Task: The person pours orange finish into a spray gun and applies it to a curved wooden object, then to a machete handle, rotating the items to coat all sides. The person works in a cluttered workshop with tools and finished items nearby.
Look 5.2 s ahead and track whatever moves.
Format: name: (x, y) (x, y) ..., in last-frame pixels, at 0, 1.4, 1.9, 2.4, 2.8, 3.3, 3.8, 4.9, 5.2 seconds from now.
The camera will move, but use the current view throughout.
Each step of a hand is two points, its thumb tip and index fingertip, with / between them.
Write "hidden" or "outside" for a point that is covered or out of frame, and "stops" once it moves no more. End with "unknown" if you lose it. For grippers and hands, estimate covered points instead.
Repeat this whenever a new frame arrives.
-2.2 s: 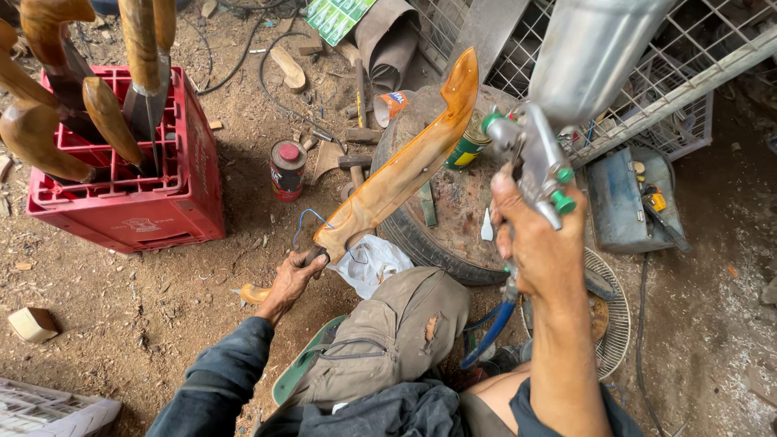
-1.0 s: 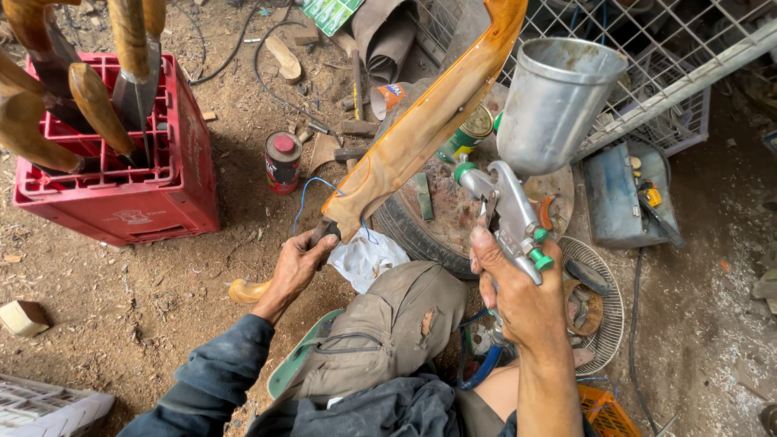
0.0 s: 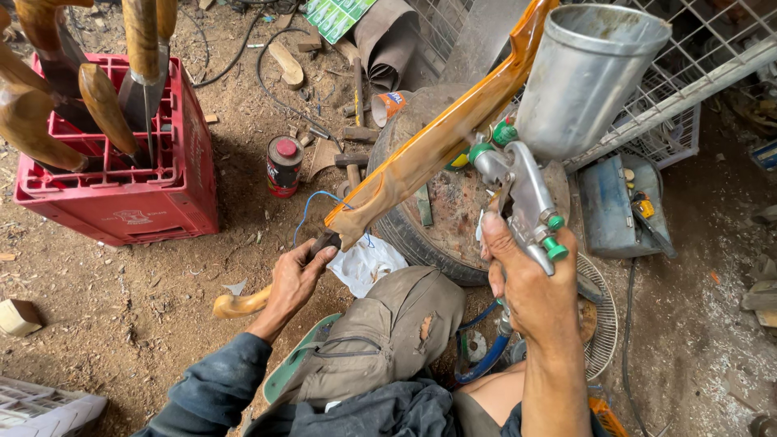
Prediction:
machete in curved wooden sheath: (396, 177) (402, 168) (405, 167) (399, 157) (404, 156) (412, 156) (407, 164) (396, 176) (391, 172)
metal spray gun with cup and green knobs: (529, 175) (507, 202) (537, 180) (535, 206) (507, 235) (571, 198) (587, 178) (632, 136) (582, 156)
left hand: (332, 250)/(327, 258) (350, 254)/(345, 254) (346, 255)/(341, 257) (347, 248)/(345, 254) (355, 246)/(348, 257) (354, 251)/(348, 263) (348, 255)/(342, 267) (344, 273)/(340, 292) (344, 272)/(340, 291)
right hand: (490, 217)/(488, 211) (474, 244)/(472, 247) (497, 226)/(496, 211) (497, 245)/(494, 235) (479, 274)/(472, 275) (528, 239)/(528, 226) (539, 219)/(538, 204) (575, 181)/(573, 165) (539, 205)/(538, 193)

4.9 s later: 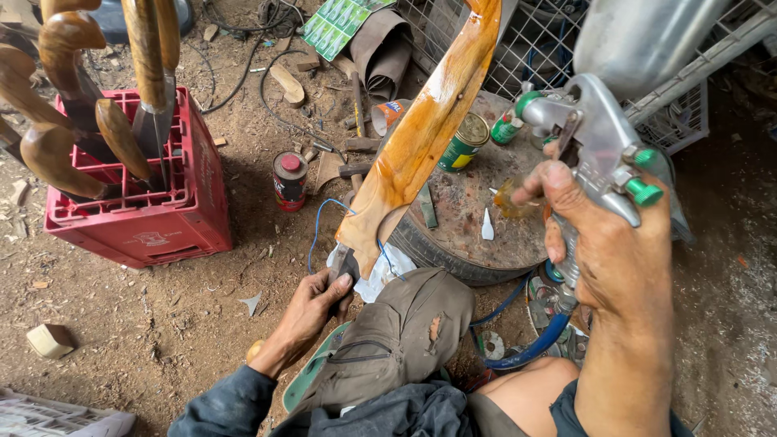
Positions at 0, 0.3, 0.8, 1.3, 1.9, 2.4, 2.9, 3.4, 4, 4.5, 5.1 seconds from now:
machete in curved wooden sheath: (393, 180) (388, 177) (397, 184) (396, 194) (404, 196) (404, 189) (406, 176) (409, 162) stops
metal spray gun with cup and green knobs: (600, 117) (558, 141) (582, 99) (563, 130) (606, 83) (555, 159) (519, 220) (524, 186) (462, 239) (449, 254) (494, 215)
left hand: (349, 277)/(347, 295) (349, 276)/(347, 294) (346, 282)/(342, 299) (342, 281)/(339, 294) (339, 286)/(337, 295) (346, 279)/(341, 293) (363, 273)/(361, 286) (377, 263)/(372, 267) (376, 255)/(372, 247) (370, 251)/(367, 242) (366, 261)/(362, 263)
right hand: (550, 164)/(550, 150) (521, 191)/(522, 181) (533, 147)/(534, 138) (531, 179)/(530, 173) (551, 135)/(552, 126) (524, 207)/(523, 194) (494, 263)/(487, 260) (491, 239)/(489, 234) (443, 286)/(445, 267) (434, 301)/(429, 284) (464, 261)/(463, 254)

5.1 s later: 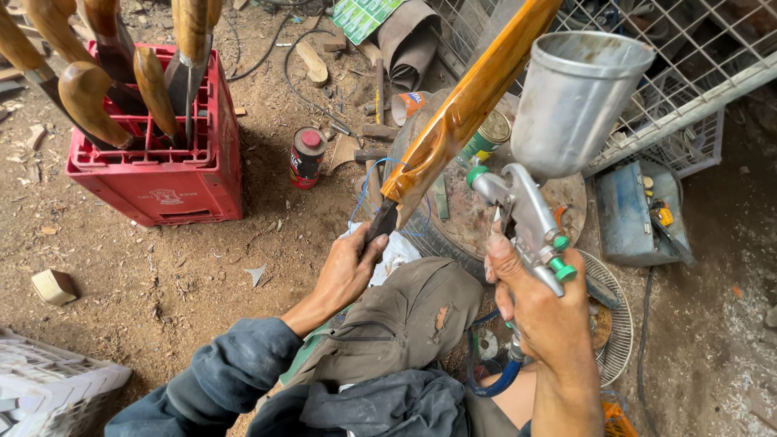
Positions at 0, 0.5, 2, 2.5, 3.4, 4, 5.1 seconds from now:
machete in curved wooden sheath: (435, 143) (437, 132) (434, 121) (441, 140) (443, 136) (447, 142) (439, 146)
metal spray gun with cup and green knobs: (529, 197) (511, 226) (495, 245) (552, 202) (518, 239) (585, 189) (566, 201)
left hand: (385, 237)/(379, 239) (398, 236)/(396, 231) (402, 222)/(403, 222) (404, 239)/(400, 245) (408, 234)/(405, 240) (403, 245)/(398, 251) (410, 258)/(418, 237)
right hand: (495, 238)/(492, 233) (483, 264)/(481, 249) (471, 282)/(471, 267) (515, 239)/(509, 232) (492, 278)/(488, 272) (537, 227)/(532, 222) (521, 241)/(513, 224)

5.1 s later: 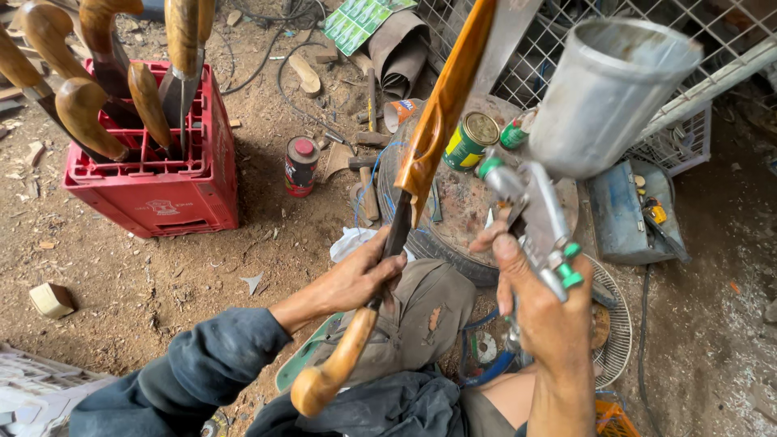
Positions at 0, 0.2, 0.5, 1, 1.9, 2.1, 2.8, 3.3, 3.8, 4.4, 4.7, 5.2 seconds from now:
machete in curved wooden sheath: (425, 148) (418, 138) (423, 138) (419, 139) (415, 138) (412, 142) (417, 145) (420, 148) (367, 192) (371, 225) stops
metal spray gun with cup and green knobs: (541, 194) (513, 220) (481, 230) (466, 255) (439, 236) (437, 234) (483, 235) (467, 238) (578, 203) (577, 168) (548, 185) (600, 162)
left hand: (400, 258)/(408, 237) (402, 243)/(399, 218) (401, 238)/(393, 211) (402, 232)/(394, 202) (398, 242)/(381, 210) (398, 247)/(389, 241) (395, 249)/(387, 248) (395, 252)/(388, 248) (321, 275)/(293, 252) (307, 298)/(288, 288) stops
right hand: (501, 234)/(494, 219) (479, 262)/(476, 251) (454, 273)/(463, 273) (443, 292)/(447, 289) (417, 276)/(422, 256) (414, 273)/(422, 252) (451, 272)/(452, 272) (443, 278)/(443, 272) (532, 236)/(529, 216) (537, 199)/(538, 192) (517, 213)/(513, 211) (556, 192)/(553, 192)

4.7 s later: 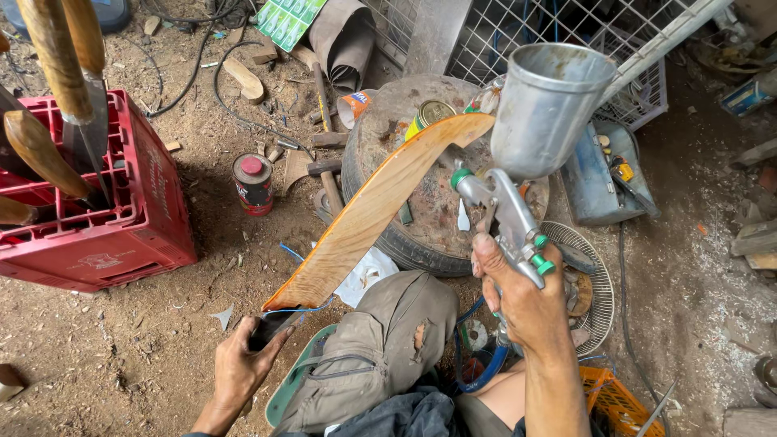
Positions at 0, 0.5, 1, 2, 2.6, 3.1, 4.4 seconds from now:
machete in curved wooden sheath: (340, 243) (338, 248) (344, 245) (347, 250) (350, 243) (352, 242) (359, 238)
metal spray gun with cup and green knobs: (510, 199) (561, 170) (560, 186) (561, 186) (480, 243) (536, 221) (544, 227)
left hand: (285, 333)/(265, 323) (280, 338)/(259, 328) (283, 340)/(261, 334) (281, 342)/(257, 339) (286, 332)/(262, 329) (285, 333)/(260, 334) (292, 329)/(270, 324)
right hand: (480, 235)/(476, 229) (519, 208)/(516, 205) (519, 222)/(515, 215) (514, 229)/(512, 216) (452, 286)/(454, 263) (498, 266)/(494, 252) (505, 267)/(501, 264)

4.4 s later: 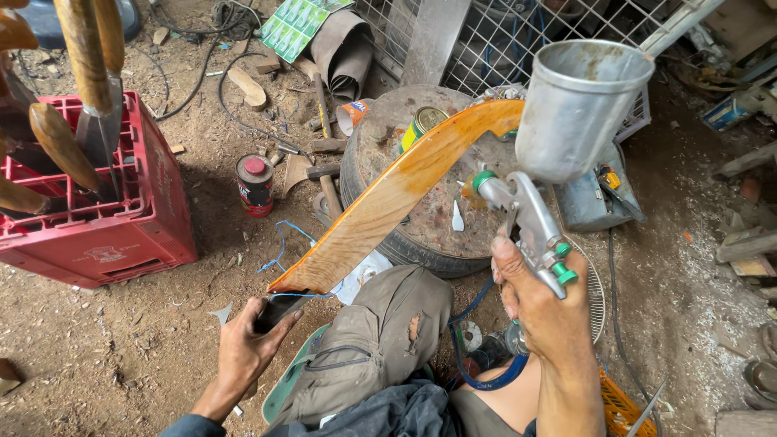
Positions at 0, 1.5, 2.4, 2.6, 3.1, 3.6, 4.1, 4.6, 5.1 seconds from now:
machete in curved wooden sheath: (359, 231) (363, 232) (362, 215) (357, 207) (357, 207) (362, 200) (365, 201) (364, 188) (347, 202)
metal spray gun with cup and green knobs: (532, 204) (521, 197) (441, 246) (482, 207) (453, 218) (488, 204) (491, 209) (476, 259) (474, 384)
left hand: (294, 317)/(273, 313) (299, 318)/(274, 317) (310, 293)/(286, 288) (312, 288)/(290, 282) (314, 283)/(299, 283) (319, 287)/(303, 287) (322, 287)/(305, 291) (321, 282)/(304, 290) (306, 293)/(299, 301)
right hand: (497, 241)/(494, 241) (489, 234)/(486, 231) (421, 283)/(419, 260) (448, 249)/(442, 229) (423, 258)/(423, 263) (453, 242)/(447, 238) (458, 248)/(455, 245) (444, 295)/(438, 275) (428, 385)/(444, 353)

